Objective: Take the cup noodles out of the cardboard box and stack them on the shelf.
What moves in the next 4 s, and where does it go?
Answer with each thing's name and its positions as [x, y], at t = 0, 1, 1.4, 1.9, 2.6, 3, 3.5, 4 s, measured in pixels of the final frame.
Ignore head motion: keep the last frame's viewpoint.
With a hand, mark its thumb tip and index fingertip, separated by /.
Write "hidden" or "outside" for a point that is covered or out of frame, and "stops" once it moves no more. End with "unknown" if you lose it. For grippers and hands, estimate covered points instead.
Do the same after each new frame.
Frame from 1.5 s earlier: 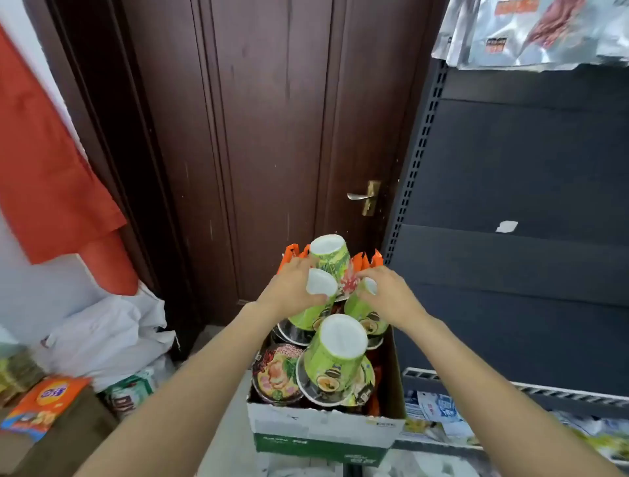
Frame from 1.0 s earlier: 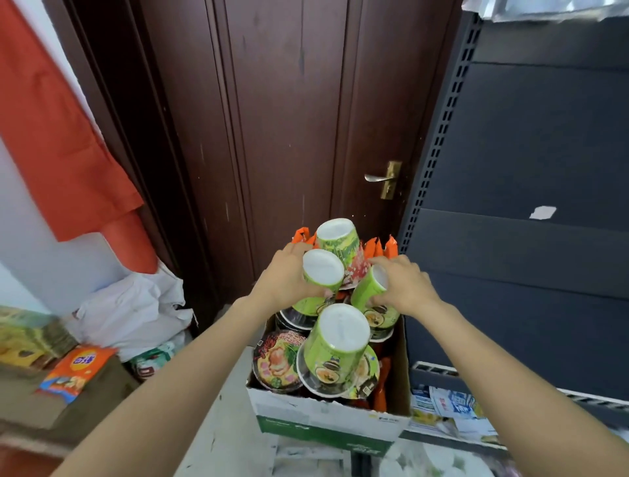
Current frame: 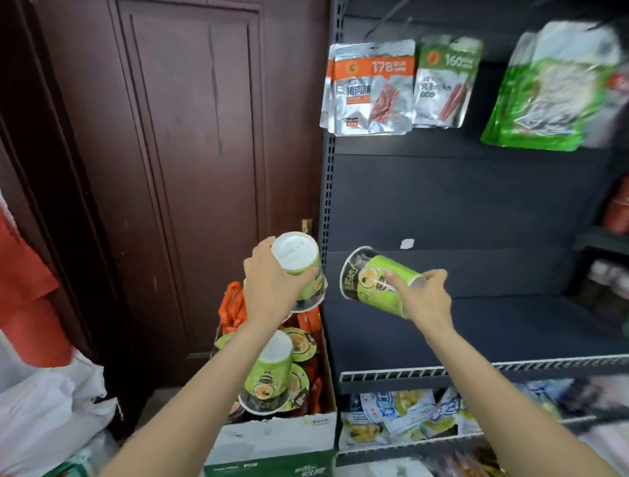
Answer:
green noodle cup: [300, 270] [548, 255] [560, 246] [574, 256] [574, 261] [577, 249] [589, 245] [584, 250]
green noodle cup: [380, 282] [567, 275] [576, 265] [582, 277] [561, 282] [565, 288] stops
left hand: [317, 264]/[280, 237] [541, 252]/[504, 230] [557, 246]/[525, 229] [563, 257]/[534, 246] [560, 263]/[532, 254] [559, 246]/[537, 245] [566, 262]/[549, 253] [559, 253]/[557, 247]
right hand: [386, 270]/[419, 275] [557, 285]/[581, 251] [562, 276]/[584, 250] [570, 286]/[590, 267] [563, 294]/[567, 279] [572, 257]/[570, 261] [588, 242]/[583, 232] [570, 255]/[563, 244]

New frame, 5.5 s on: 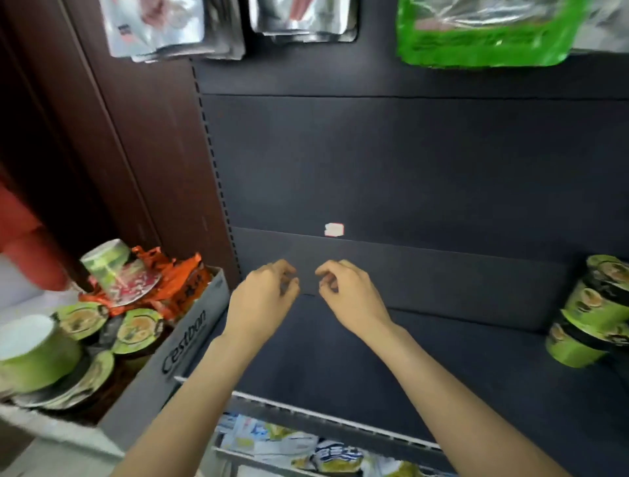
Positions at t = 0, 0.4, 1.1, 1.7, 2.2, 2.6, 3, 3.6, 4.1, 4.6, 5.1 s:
pink and green noodle cup: [119, 271] [119, 271] [105, 275] [78, 264] [62, 295] [40, 303] [66, 342] [337, 393] [552, 404] [604, 386] outside
green noodle cup: [37, 360] [37, 360] [37, 360] [37, 360] [37, 360] [36, 361] [43, 333] [291, 350] [486, 361] [538, 344] [565, 360]
left hand: [294, 274]/[294, 268] [121, 298]/[127, 294] [97, 260]/[75, 244] [22, 244]/[47, 256] [11, 302]/[19, 292] [6, 371]/[25, 323] [12, 339]/[16, 284] [300, 359]/[286, 295] [533, 370]/[489, 306] [590, 346]/[543, 296] [628, 361]/[570, 311]
right hand: [324, 279]/[316, 271] [166, 299]/[164, 288] [95, 280]/[104, 249] [70, 261]/[104, 259] [41, 286]/[100, 267] [24, 301]/[70, 279] [41, 340]/[82, 309] [319, 385]/[355, 343] [532, 395]/[567, 355] [587, 382]/[610, 352] [617, 421]/[626, 379]

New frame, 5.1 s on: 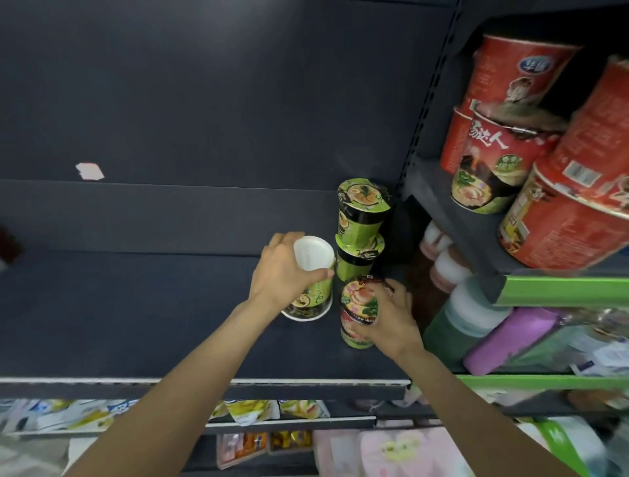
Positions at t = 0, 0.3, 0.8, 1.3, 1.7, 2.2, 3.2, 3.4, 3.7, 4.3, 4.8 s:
green noodle cup: [311, 277] [305, 272] [336, 250] [377, 266] [377, 272] [373, 272] hidden hidden hidden hidden hidden
left hand: [333, 270]/[304, 231] [320, 261]/[285, 227] [310, 246]/[298, 235] [364, 254]/[359, 236] [376, 255]/[359, 235] [353, 261]/[349, 244] outside outside outside outside outside
right hand: [347, 322]/[365, 285] [345, 303]/[359, 278] [365, 253]/[361, 239] [390, 266]/[380, 231] [390, 278]/[381, 246] [377, 286]/[373, 260] outside outside outside outside outside

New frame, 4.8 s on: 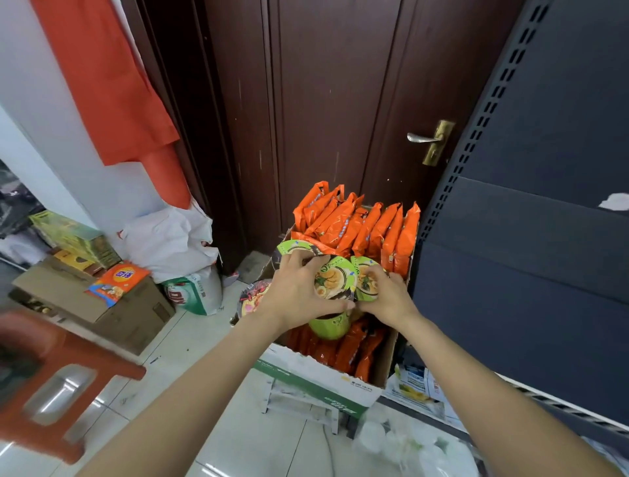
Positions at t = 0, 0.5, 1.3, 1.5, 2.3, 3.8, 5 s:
green noodle cup: [332, 295] [327, 295] outside outside outside outside outside
green noodle cup: [365, 285] [373, 287] outside outside outside outside outside
left hand: [352, 301]/[328, 250] [346, 307]/[323, 252] outside outside outside outside outside
right hand: [354, 306]/[362, 271] [356, 293]/[372, 264] outside outside outside outside outside

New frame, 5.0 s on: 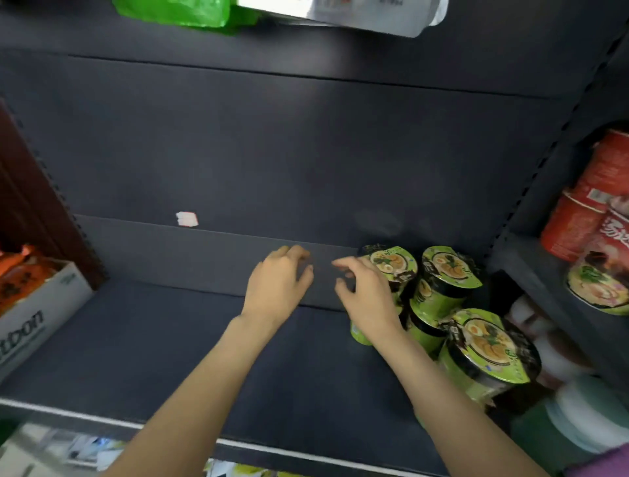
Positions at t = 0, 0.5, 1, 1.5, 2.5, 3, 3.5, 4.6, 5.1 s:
green noodle cup: outside outside outside outside outside outside [141, 348] [354, 381] [358, 387]
noodle cup with pink lid: outside outside outside outside outside outside [79, 345] [313, 347] [338, 344]
left hand: [308, 261]/[304, 251] [24, 332]/[31, 319] outside outside outside outside outside/[13, 315] [314, 360]/[307, 311] [357, 367]/[340, 311]
right hand: [339, 279]/[331, 262] [87, 332]/[78, 323] outside outside outside outside [58, 368]/[115, 331] [334, 401]/[357, 375] [339, 404]/[371, 346]

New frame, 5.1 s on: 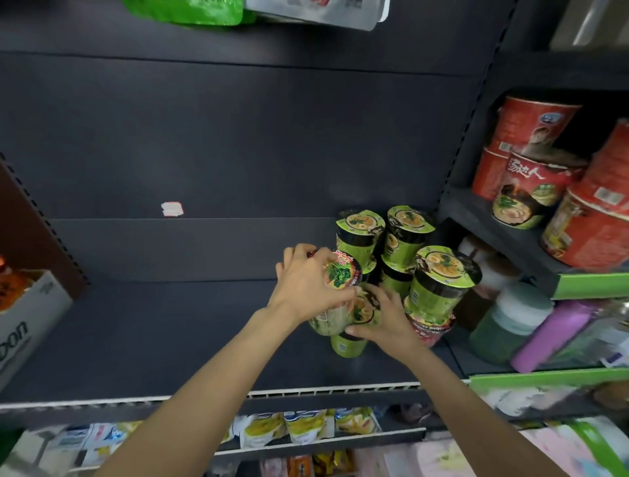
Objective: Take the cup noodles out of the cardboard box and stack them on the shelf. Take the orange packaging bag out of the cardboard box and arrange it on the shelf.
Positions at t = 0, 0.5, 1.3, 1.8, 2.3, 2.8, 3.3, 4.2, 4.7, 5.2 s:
noodle cup with pink lid: [334, 291] [360, 285] [372, 290] stops
orange noodle packets: outside outside outside outside outside outside outside [172, 258] [284, 266] [292, 265]
left hand: [358, 287]/[337, 253] [347, 268]/[347, 255] [285, 278]/[282, 261] outside outside outside outside [128, 240]/[120, 226] [260, 250]/[254, 242] [270, 251]/[267, 241]
right hand: [345, 331]/[362, 285] [357, 303]/[375, 267] [300, 291]/[291, 278] outside outside outside outside [153, 240]/[177, 206] [289, 252]/[300, 231] [288, 256]/[296, 234]

